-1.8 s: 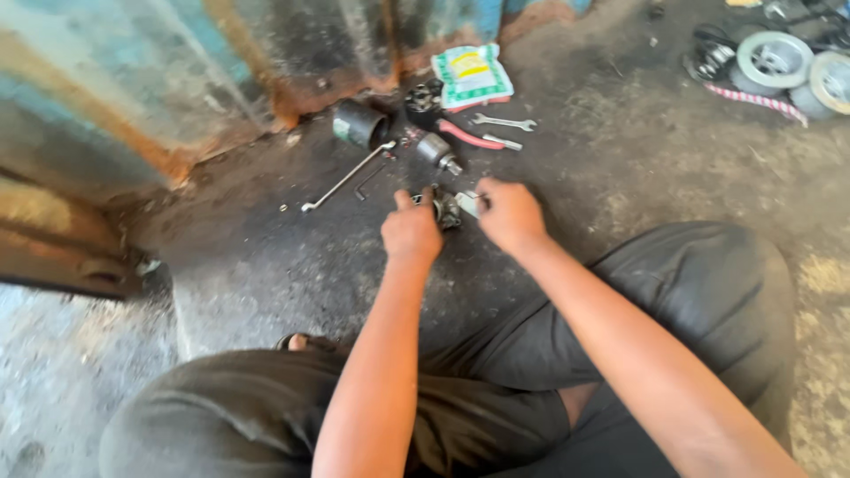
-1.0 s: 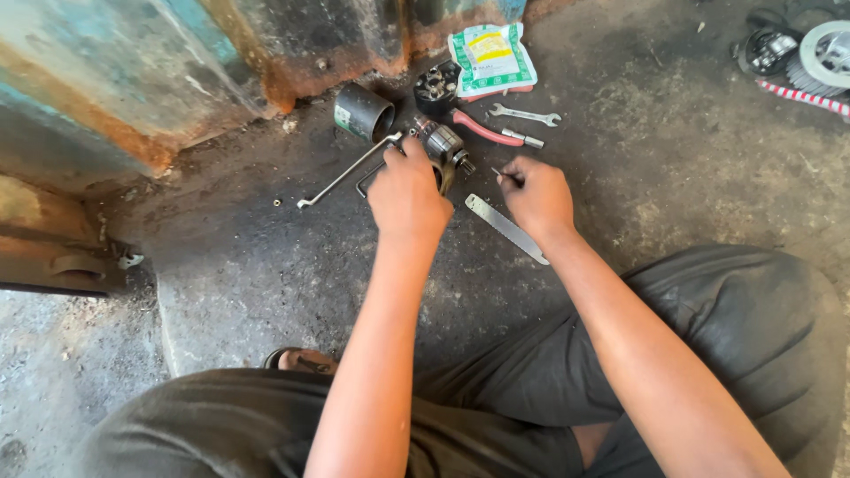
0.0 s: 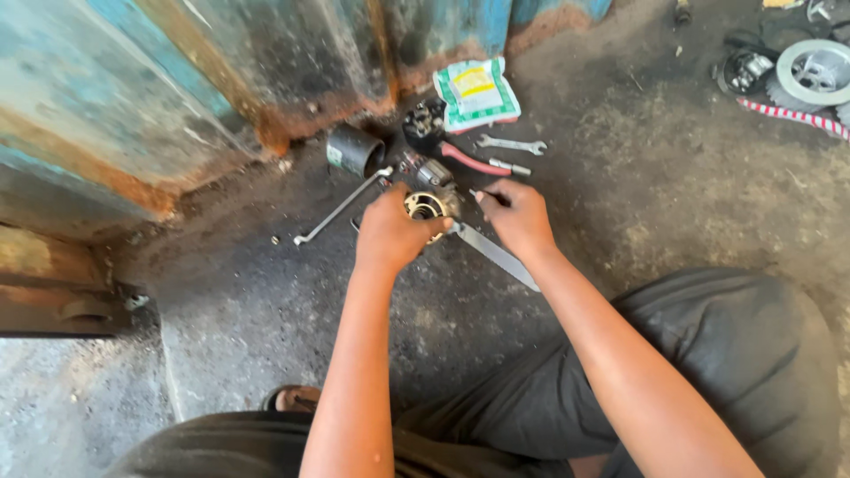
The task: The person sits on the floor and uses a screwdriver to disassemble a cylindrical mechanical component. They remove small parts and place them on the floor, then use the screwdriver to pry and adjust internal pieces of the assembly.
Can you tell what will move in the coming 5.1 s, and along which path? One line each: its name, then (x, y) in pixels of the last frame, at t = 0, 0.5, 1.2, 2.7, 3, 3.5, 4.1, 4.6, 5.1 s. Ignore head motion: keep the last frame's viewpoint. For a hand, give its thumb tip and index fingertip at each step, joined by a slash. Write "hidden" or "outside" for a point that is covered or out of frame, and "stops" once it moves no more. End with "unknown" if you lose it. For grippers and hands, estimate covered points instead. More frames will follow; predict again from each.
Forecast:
silver cast metal motor end housing: (430, 211) (433, 175) (415, 168) (452, 172) (453, 172) (453, 171) (446, 175) stops
green-handled screwdriver: (495, 198) (488, 228) (477, 272) (434, 356) stops
left hand: (449, 226)/(412, 208) (453, 194)/(426, 169) (436, 182)/(399, 166) (473, 187)/(434, 172) (472, 184)/(437, 170) (476, 183)/(442, 167) (464, 173)/(435, 169) (469, 180)/(439, 175) (470, 181)/(442, 175)
right hand: (478, 193)/(481, 197) (484, 173)/(476, 176) (475, 290)/(485, 287) (481, 177)/(487, 163) (482, 175)/(492, 161) (489, 165)/(499, 154) (482, 171)/(483, 161) (485, 175)/(489, 164) (505, 155)/(514, 150)

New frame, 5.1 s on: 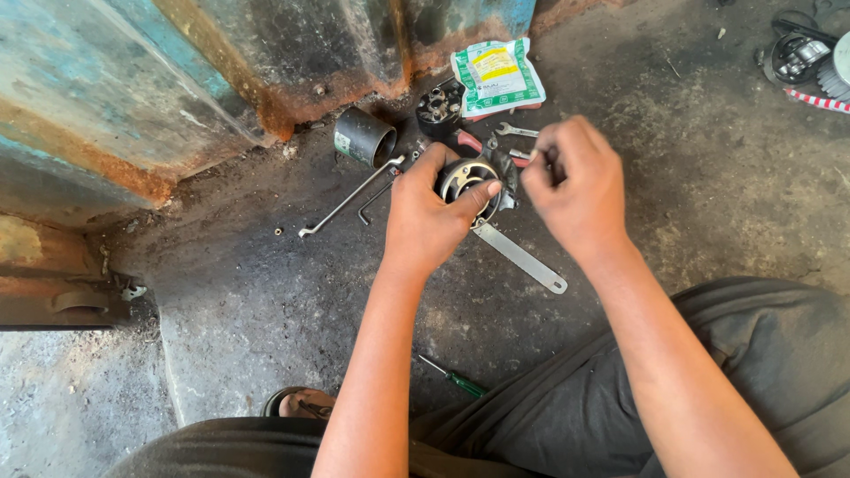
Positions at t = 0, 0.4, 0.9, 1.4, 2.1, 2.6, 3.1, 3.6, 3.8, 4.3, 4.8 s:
silver cast metal motor end housing: (475, 182) (464, 174) (462, 175) (471, 176) (475, 171) (476, 166) (478, 172) (470, 162) (464, 158) (468, 159) (479, 152)
left hand: (497, 186)/(464, 177) (482, 171)/(454, 171) (481, 171)/(452, 172) (493, 178)/(457, 176) (489, 168)/(461, 167) (488, 167)/(458, 161) (494, 173)/(465, 166) (477, 158)/(456, 158) (461, 152)/(449, 155) (466, 158)/(455, 150) (488, 173)/(471, 140)
right hand: (536, 156)/(548, 151) (559, 156)/(555, 129) (504, 175)/(507, 159) (507, 179)/(515, 168) (542, 145)/(560, 125) (510, 157)/(521, 150) (531, 153)/(543, 148) (607, 122)/(633, 103) (567, 121)/(573, 109) (527, 148)/(521, 139) (518, 151)/(529, 138)

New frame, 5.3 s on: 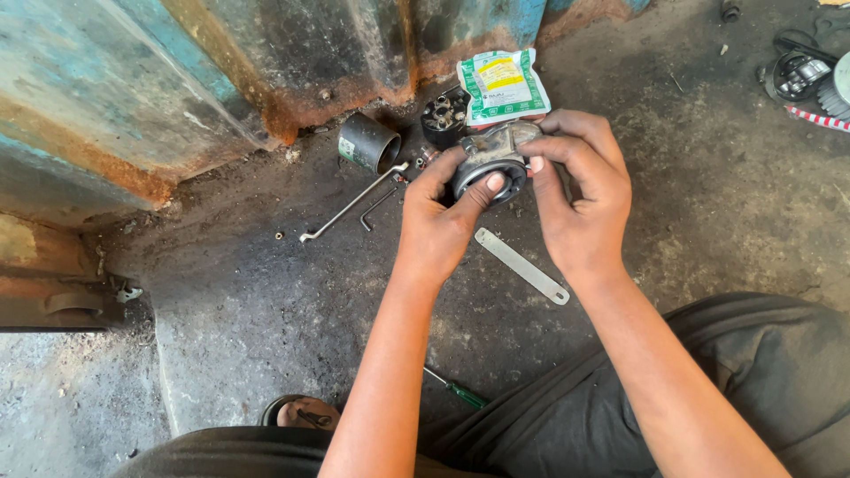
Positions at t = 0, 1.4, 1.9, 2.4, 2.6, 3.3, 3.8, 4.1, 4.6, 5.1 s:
silver cast metal motor end housing: (494, 162) (500, 150) (500, 155) (481, 170) (424, 126) (413, 172) (407, 195) (446, 193) (456, 185) (464, 190)
green-handled screwdriver: (457, 389) (457, 389) (457, 389) (457, 389) (457, 389) (434, 384) (492, 271) (535, 181) (543, 186) (550, 192)
left hand: (500, 180)/(489, 155) (511, 171)/(498, 149) (507, 173)/(494, 152) (490, 178)/(476, 161) (434, 140)/(417, 134) (395, 271)/(387, 262) (413, 197)/(391, 186) (445, 189)/(438, 175) (455, 185)/(443, 156) (465, 187)/(450, 158)
right hand: (531, 160)/(526, 149) (530, 172)/(529, 153) (539, 158)/(536, 138) (523, 168)/(523, 160) (486, 188)/(502, 181) (462, 406)/(470, 391) (501, 285)/(504, 264) (530, 187)/(521, 159) (528, 178)/(530, 168) (531, 182)/(532, 181)

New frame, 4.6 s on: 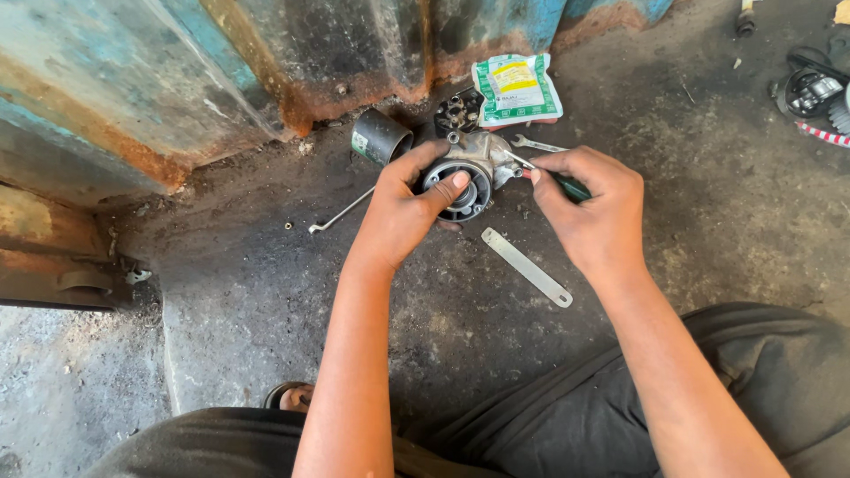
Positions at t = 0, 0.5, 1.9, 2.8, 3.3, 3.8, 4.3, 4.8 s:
silver cast metal motor end housing: (466, 178) (473, 183) (475, 177) (488, 197) (485, 183) (481, 198) (486, 204) (487, 208)
green-handled screwdriver: (552, 178) (559, 185) (560, 185) (573, 189) (586, 172) (562, 179) (551, 194) (539, 189)
left hand: (465, 177)/(455, 149) (475, 179)/(461, 151) (475, 172)/(461, 143) (492, 195)/(479, 166) (483, 171)/(487, 160) (500, 164)/(496, 157) (508, 178)/(498, 158) (514, 185)/(492, 151)
right hand: (537, 173)/(540, 164) (541, 178)/(541, 178) (548, 179)/(557, 179) (548, 189)/(562, 189) (531, 165)/(551, 158) (516, 186)/(533, 186) (527, 187)/(520, 190) (518, 198)/(517, 203)

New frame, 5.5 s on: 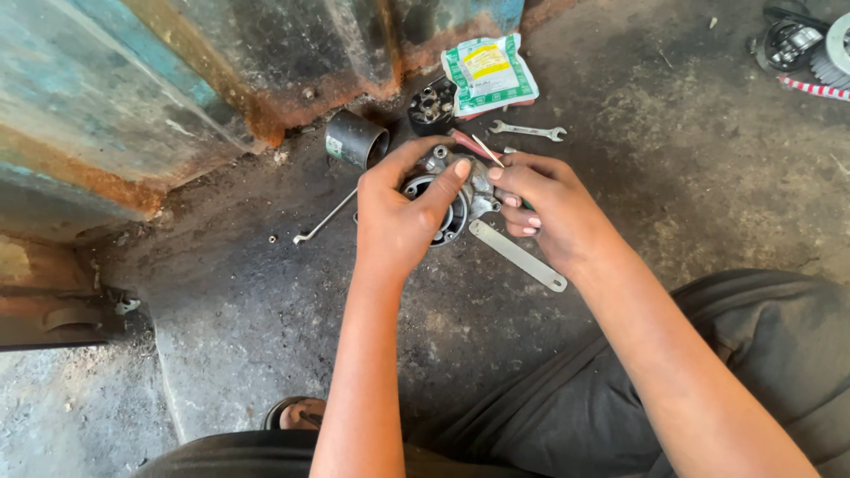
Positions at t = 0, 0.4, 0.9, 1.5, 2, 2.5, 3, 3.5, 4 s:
silver cast metal motor end housing: (452, 199) (452, 207) (436, 196) (426, 190) (442, 195) (438, 189) (439, 188) (441, 193) (434, 189)
green-handled screwdriver: (505, 167) (498, 178) (502, 177) (507, 177) (516, 187) (509, 169) (521, 177) (518, 180) (510, 185)
left hand: (464, 165)/(454, 145) (479, 181)/(457, 151) (448, 162)/(438, 136) (424, 149)/(419, 128) (428, 151)/(436, 141) (408, 143)/(423, 132) (413, 144)/(425, 136) (425, 145)/(442, 137) (402, 143)/(422, 138)
right hand: (499, 177)/(504, 188) (493, 187)/(479, 190) (504, 159)/(495, 182) (498, 180)/(506, 179) (506, 184)/(510, 186) (494, 170)/(502, 176) (507, 175)/(518, 181) (507, 180)/(517, 187) (486, 172)/(497, 175)

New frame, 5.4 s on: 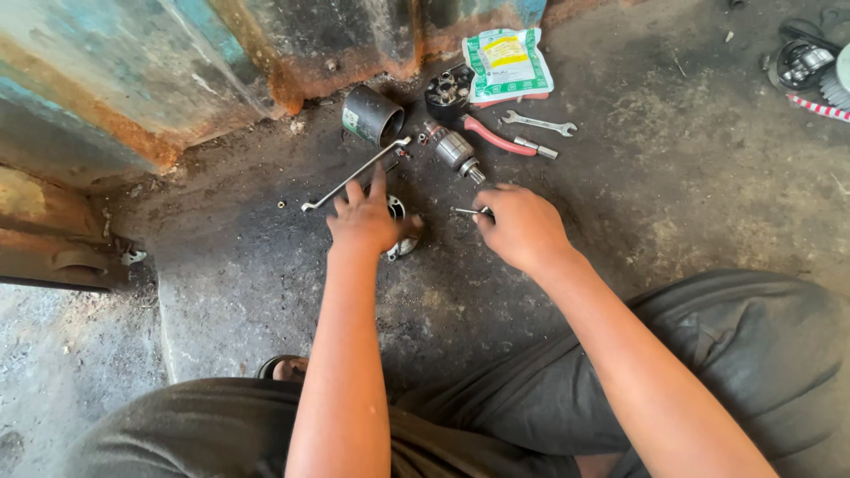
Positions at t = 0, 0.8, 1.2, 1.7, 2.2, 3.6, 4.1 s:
silver cast metal motor end housing: (400, 228) (425, 238) (424, 230) (424, 232) (425, 232) hidden (429, 232)
green-handled screwdriver: (483, 212) (469, 234) (462, 226) (464, 234) (463, 238) hidden (545, 235)
flat metal blade strip: (508, 222) (508, 222) (508, 222) (508, 222) (508, 222) hidden (471, 213)
left hand: (418, 228)/(378, 164) (444, 268)/(409, 188) (442, 253)/(433, 189) (440, 256)/(436, 194) (440, 257)/(436, 197) unknown
right hand: (480, 219)/(480, 211) (458, 241)/(464, 231) (456, 231)/(454, 227) (455, 237)/(452, 231) (456, 240)/(456, 234) (488, 243)/(483, 225) (454, 229)/(464, 228)

